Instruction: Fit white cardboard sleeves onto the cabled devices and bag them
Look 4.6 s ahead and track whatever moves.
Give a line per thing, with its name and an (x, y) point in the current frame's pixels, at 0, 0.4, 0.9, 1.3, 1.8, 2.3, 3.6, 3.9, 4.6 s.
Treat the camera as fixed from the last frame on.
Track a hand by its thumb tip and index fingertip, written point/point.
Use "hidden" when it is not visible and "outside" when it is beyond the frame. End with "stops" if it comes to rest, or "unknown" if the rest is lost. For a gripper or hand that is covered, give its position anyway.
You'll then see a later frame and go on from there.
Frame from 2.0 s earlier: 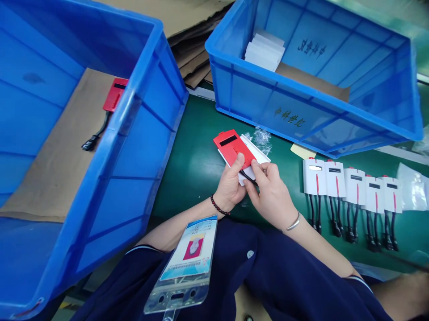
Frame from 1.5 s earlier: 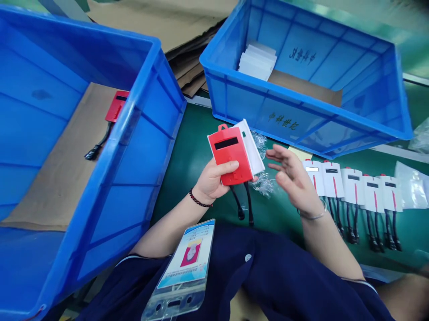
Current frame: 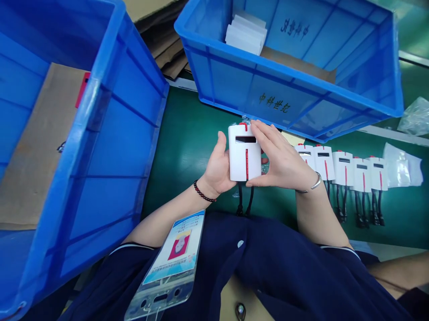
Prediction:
red cabled device: (245, 153) (246, 153) (246, 155) (245, 156) (238, 152) (245, 153) (257, 146) (271, 143) (283, 152)
white cardboard sleeve: (245, 153) (246, 153) (246, 155) (245, 156) (238, 152) (245, 153) (257, 146) (271, 143) (283, 152)
left hand: (223, 127)/(260, 133) (230, 125)/(262, 135) (250, 170)/(261, 136) (246, 172)/(260, 137) (249, 167)/(254, 141) (249, 161)/(250, 153) (254, 155)/(249, 151) (273, 156)/(262, 152) (308, 117)/(292, 99)
right hand: (245, 189)/(247, 123) (246, 188)/(249, 123) (249, 193)/(250, 126) (247, 193)/(252, 126) (253, 165)/(261, 173) (268, 125)/(276, 145) (274, 137)/(283, 119) (293, 148)/(306, 112) (282, 169)/(297, 145)

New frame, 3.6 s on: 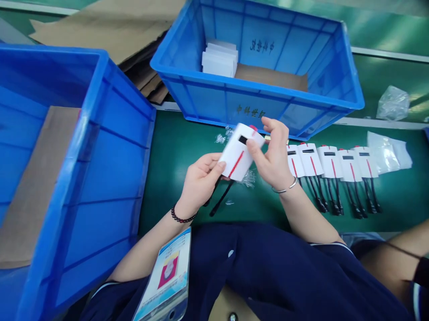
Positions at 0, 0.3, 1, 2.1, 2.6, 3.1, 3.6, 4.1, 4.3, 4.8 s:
red cabled device: (239, 152) (251, 147) (265, 154) hidden hidden (273, 160) stops
white cardboard sleeve: (239, 152) (251, 147) (265, 154) hidden hidden (272, 161) stops
red cabled device: hidden hidden hidden (76, 230) hidden (193, 152) (214, 155) (213, 150) (213, 150) (223, 165)
left hand: (230, 162)/(229, 158) (247, 160)/(241, 158) (261, 123)/(251, 109) (88, 228)/(70, 225) unknown
right hand: (245, 143)/(255, 125) (264, 150)/(272, 117) (265, 171)/(275, 146) unknown

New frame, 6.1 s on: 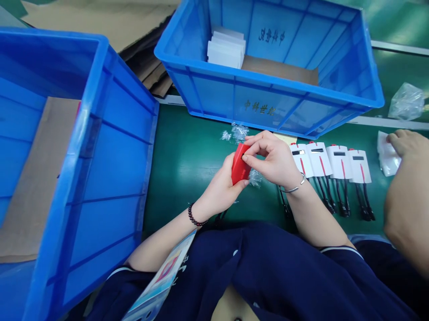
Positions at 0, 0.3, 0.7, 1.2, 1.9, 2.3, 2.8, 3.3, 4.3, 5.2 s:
red cabled device: (240, 164) (238, 163) (236, 160) (212, 148) (324, 138) (333, 146) (374, 154) (328, 140) (326, 149) (327, 158)
white cardboard sleeve: hidden hidden hidden hidden (229, 59) (220, 78) (267, 13) (246, 188) (239, 166) (232, 162)
left hand: (250, 180)/(244, 151) (253, 177)/(242, 149) (252, 174)/(238, 148) (213, 142)/(209, 136) (228, 35)/(232, 34) (228, 88)/(225, 78) outside (257, 172)/(259, 175) (223, 172)/(225, 171) (214, 164)/(210, 147)
right hand: (245, 156)/(247, 160) (242, 156)/(242, 158) (247, 153)/(247, 158) (252, 174)/(250, 181) (301, 176)/(278, 174) (300, 181)/(286, 174) (301, 169)/(295, 157) (269, 169)/(259, 167) (265, 169)/(262, 174) (252, 179)/(248, 165)

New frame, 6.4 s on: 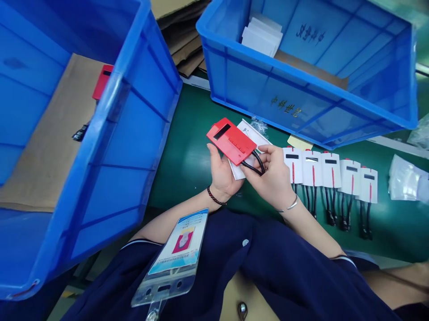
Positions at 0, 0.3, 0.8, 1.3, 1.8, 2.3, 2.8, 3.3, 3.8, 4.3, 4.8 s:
red cabled device: (231, 142) (226, 136) (229, 134) (229, 138) (247, 154) (245, 158) (249, 158) (252, 158) (253, 160) (255, 159) (264, 162)
white cardboard sleeve: (249, 147) (249, 141) (246, 142) (238, 129) (271, 145) (257, 157) (253, 158) (252, 158) (253, 160) (255, 159) (264, 162)
left hand: (207, 140)/(246, 138) (212, 135)/(240, 132) (229, 126)/(238, 123) (238, 140)/(233, 121) (248, 166)/(258, 147) (238, 127)/(266, 139) (238, 127)/(266, 137) (235, 128)/(267, 137) (241, 123)/(269, 139) (262, 153)/(270, 144) (272, 175)/(272, 142)
right hand: (244, 167)/(256, 153) (245, 164)/(247, 154) (251, 165)/(249, 150) (251, 174)/(248, 158) (252, 169)/(271, 109) (251, 187)/(252, 126) (247, 187)/(241, 131) (245, 191)/(241, 131) (243, 191)/(241, 133) (244, 191)/(246, 129) (264, 147)/(255, 132)

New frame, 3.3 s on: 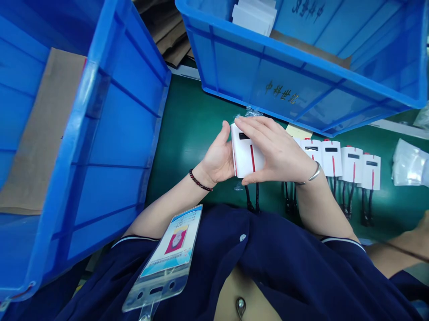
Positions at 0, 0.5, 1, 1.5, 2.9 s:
red cabled device: (247, 150) (248, 151) (250, 150) (258, 153) (269, 138)
white cardboard sleeve: (247, 150) (248, 151) (250, 150) (258, 153) (269, 138)
left hand: (227, 119)/(263, 127) (233, 113)/(265, 129) (257, 143)/(265, 134) (268, 167)/(267, 131) (253, 156)/(254, 157)
right hand: (241, 185)/(232, 120) (239, 184)/(233, 123) (240, 184)/(237, 118) (257, 136)/(247, 121) (299, 116)/(289, 135)

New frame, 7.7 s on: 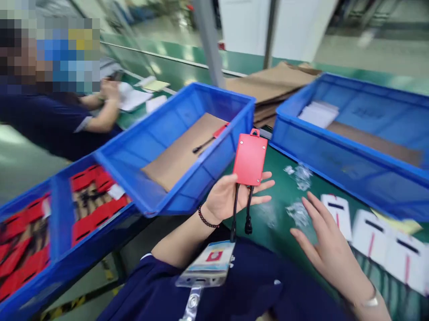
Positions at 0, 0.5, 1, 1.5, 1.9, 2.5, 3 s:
red cabled device: (250, 159) (276, 166) (280, 181) (288, 186) (292, 188) (293, 189) (291, 185)
left hand: (241, 173)/(263, 169) (266, 168)/(290, 173) (287, 190)/(283, 178) (291, 203)/(289, 189) (291, 204)/(290, 192) (291, 205)/(292, 193) (289, 201)/(291, 189)
right hand: (292, 227)/(302, 197) (249, 221)/(248, 195) (293, 187)/(293, 184) (293, 182)/(293, 183) (300, 183)/(300, 186) stops

